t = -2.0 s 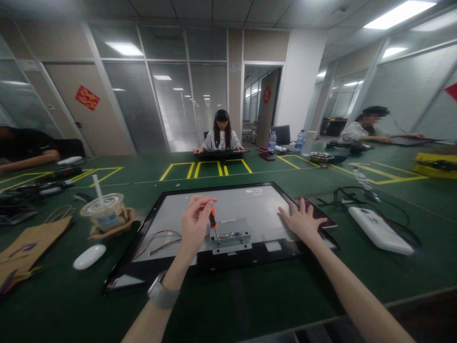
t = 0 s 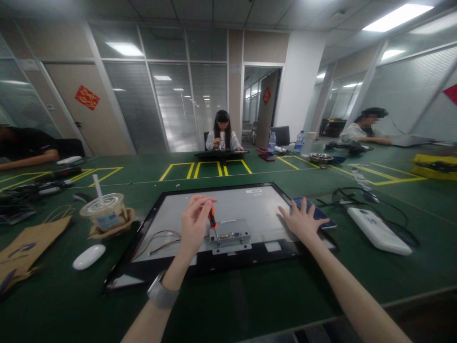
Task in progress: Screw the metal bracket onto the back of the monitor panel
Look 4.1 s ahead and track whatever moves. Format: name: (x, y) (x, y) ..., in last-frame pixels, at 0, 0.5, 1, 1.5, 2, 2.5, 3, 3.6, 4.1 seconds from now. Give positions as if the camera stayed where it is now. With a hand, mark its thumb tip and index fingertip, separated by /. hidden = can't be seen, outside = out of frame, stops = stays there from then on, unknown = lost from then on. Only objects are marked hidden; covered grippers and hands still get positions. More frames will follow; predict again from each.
right hand: (281, 206)/(293, 201) (281, 206)/(293, 201) (271, 214)/(272, 202) (268, 217)/(267, 207) (268, 217)/(267, 207) (274, 211)/(276, 204) (283, 207)/(292, 201) (283, 207)/(292, 203) (266, 220)/(260, 215)

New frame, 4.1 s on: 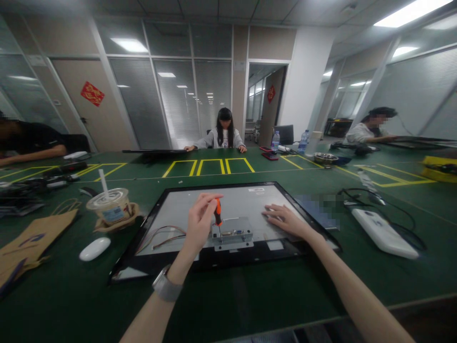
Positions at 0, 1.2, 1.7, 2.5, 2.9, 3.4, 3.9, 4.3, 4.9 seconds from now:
right hand: (269, 219)/(262, 213) (282, 207)/(294, 203) (278, 208)/(285, 197) (271, 218)/(264, 209) stops

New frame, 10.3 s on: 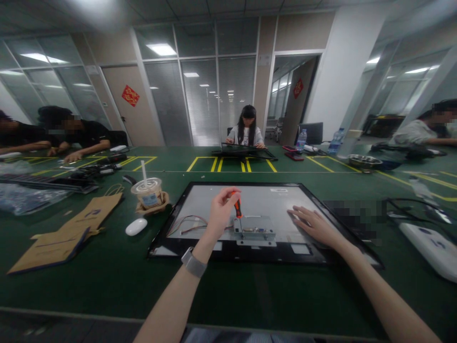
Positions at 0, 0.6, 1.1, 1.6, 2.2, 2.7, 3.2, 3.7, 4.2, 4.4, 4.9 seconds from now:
left hand: (237, 194)/(239, 193) (235, 192)/(239, 193) (239, 195)/(245, 192) (237, 194)/(236, 182) (240, 196)/(235, 192) (233, 193)/(240, 190) (235, 194)/(240, 194) (243, 199)/(245, 194) (248, 202)/(250, 198) (242, 199)/(250, 195) (238, 197)/(245, 193)

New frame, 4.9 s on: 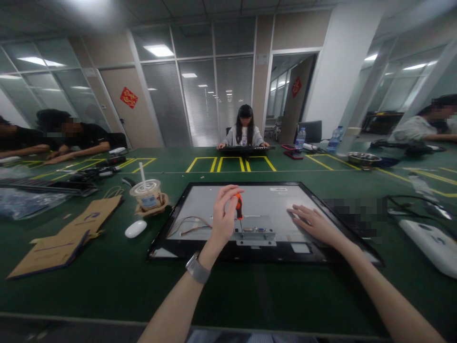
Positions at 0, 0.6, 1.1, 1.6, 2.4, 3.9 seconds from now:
right hand: (294, 220)/(287, 210) (294, 220)/(287, 210) (294, 220)/(287, 210) (294, 220)/(287, 210) (294, 219)/(287, 210) (286, 209)/(282, 199)

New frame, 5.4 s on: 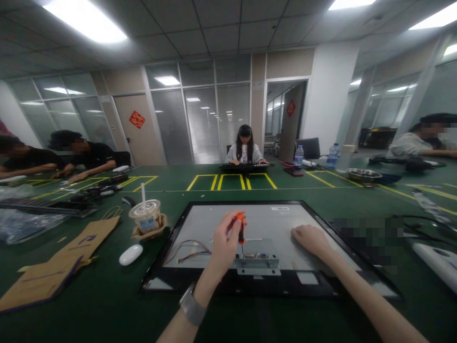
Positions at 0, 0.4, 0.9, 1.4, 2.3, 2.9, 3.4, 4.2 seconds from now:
left hand: (238, 220)/(244, 214) (235, 218)/(242, 212) (243, 225)/(249, 218) (241, 223)/(248, 215) (241, 223)/(248, 214) (242, 224)/(244, 212) (247, 228)/(251, 215) (243, 224)/(247, 211)

